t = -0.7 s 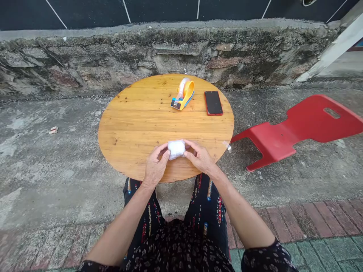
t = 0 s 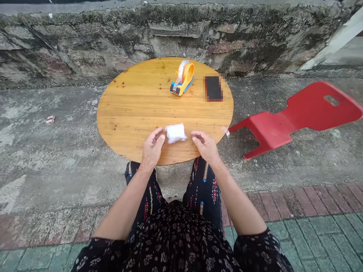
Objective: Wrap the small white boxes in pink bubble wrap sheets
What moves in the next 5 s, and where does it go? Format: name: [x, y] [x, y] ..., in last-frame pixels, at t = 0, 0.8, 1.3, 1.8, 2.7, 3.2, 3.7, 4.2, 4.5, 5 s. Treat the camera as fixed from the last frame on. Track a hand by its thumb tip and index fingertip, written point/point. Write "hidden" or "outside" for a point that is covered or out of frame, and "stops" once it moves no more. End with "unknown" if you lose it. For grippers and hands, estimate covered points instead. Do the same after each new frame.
pink bubble wrap sheet: [176, 133] [177, 132] [176, 138] [173, 140] [171, 138] stops
left hand: [164, 135]/[163, 129] [174, 137]/[168, 125] [169, 131]/[172, 137] [161, 137]/[162, 131] [169, 147]/[168, 132] [168, 151]/[164, 137] [171, 148]/[174, 143] [171, 147]/[171, 140] stops
right hand: [193, 138]/[190, 134] [184, 140]/[183, 132] [182, 134]/[180, 130] [182, 135]/[181, 129] [178, 138]/[176, 139] [179, 146]/[176, 140] [179, 143]/[176, 139] [181, 143]/[177, 138] [179, 143]/[175, 141] [177, 140]/[174, 141]

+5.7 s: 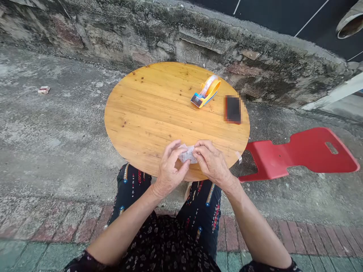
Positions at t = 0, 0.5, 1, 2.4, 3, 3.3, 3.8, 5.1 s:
pink bubble wrap sheet: [188, 154] [186, 154] [192, 152] [192, 151] [191, 146] [192, 144] stops
left hand: [187, 160]/[188, 152] [188, 157]/[187, 147] [191, 159]/[190, 137] [186, 160]/[189, 161] [181, 147]/[180, 135] [185, 139]/[183, 130] [188, 135]/[188, 130] [185, 130]/[186, 131]
right hand: [196, 153]/[193, 156] [196, 154]/[192, 157] [201, 146]/[200, 147] [204, 147]/[202, 149] [206, 129]/[205, 131] [202, 119]/[203, 122] [199, 113]/[200, 114] [200, 129]/[197, 132]

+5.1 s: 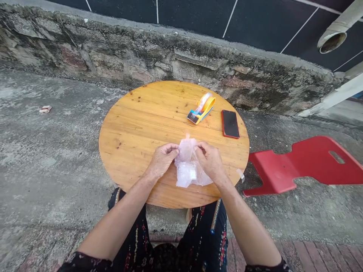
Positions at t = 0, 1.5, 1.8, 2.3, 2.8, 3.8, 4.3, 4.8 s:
pink bubble wrap sheet: [189, 163] [189, 163] [187, 164] [187, 163] [185, 154] [183, 172] stops
small white box: [191, 174] [191, 174] [191, 174] [191, 174] [191, 174] [191, 174] [224, 156] [228, 158]
left hand: [181, 151]/[182, 150] [166, 171]/[163, 174] [154, 165]/[153, 171] [179, 151]/[174, 154] [170, 143]/[168, 148] [161, 167]/[161, 159] [161, 166]/[160, 158] [160, 159]/[162, 151]
right hand: [196, 148]/[193, 151] [204, 172]/[199, 165] [208, 171]/[203, 163] [205, 170]/[196, 153] [205, 159]/[198, 157] [202, 185]/[197, 170] [222, 160]/[227, 145] [196, 180]/[192, 167]

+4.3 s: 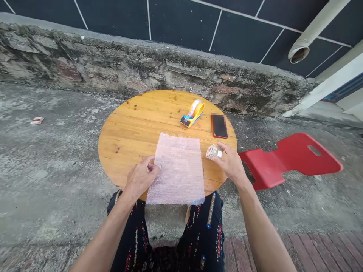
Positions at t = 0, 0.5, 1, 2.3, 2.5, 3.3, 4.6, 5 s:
left hand: [158, 166]/[157, 158] [157, 159]/[158, 153] [156, 153]/[153, 144] [170, 165]/[173, 149] [169, 166]/[172, 150] [163, 160]/[163, 145] [174, 168]/[176, 153] [169, 179]/[171, 160]
right hand: [213, 156]/[216, 144] [191, 176]/[187, 165] [187, 168]/[186, 157] [174, 158]/[174, 146] [185, 156]/[190, 143] [174, 152]/[177, 141] [176, 164]/[177, 151] [175, 164]/[177, 150]

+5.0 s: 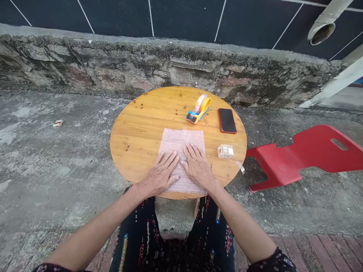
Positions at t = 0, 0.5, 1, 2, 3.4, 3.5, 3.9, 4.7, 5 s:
pink bubble wrap sheet: [181, 161] [181, 161] [181, 161] [181, 161] [181, 161] [181, 161] [181, 161] [181, 157] [182, 149]
small white box: [225, 151] [225, 151] [226, 153] [181, 154] stops
left hand: [177, 176]/[178, 157] [179, 177]/[180, 159] [176, 177]/[179, 157] [168, 190]/[171, 176] [167, 190]/[171, 176] [167, 190]/[171, 176] [165, 190]/[169, 176] [164, 186]/[169, 179] [163, 165]/[166, 165]
right hand: [182, 161]/[184, 148] [182, 176]/[182, 160] [229, 158]/[231, 141] [184, 159]/[178, 149] [183, 161]/[177, 150] [183, 162]/[177, 151] [186, 166]/[184, 151] [202, 181]/[202, 185] [196, 178]/[198, 161]

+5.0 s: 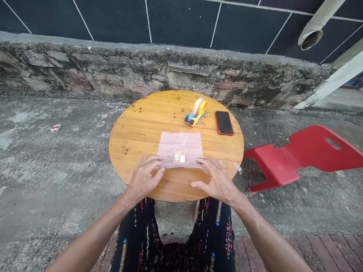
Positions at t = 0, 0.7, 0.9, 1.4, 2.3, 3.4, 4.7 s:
left hand: [162, 167]/[164, 167] [167, 154]/[167, 156] [167, 154]/[167, 157] [169, 153]/[167, 139] [169, 171]/[170, 175] [176, 147]/[176, 149] [173, 150]/[175, 147]
right hand: [194, 179]/[195, 162] [185, 175]/[178, 170] [182, 170]/[175, 163] [181, 167]/[176, 161] [184, 158]/[179, 151] [193, 149]/[190, 143] [181, 165]/[175, 156]

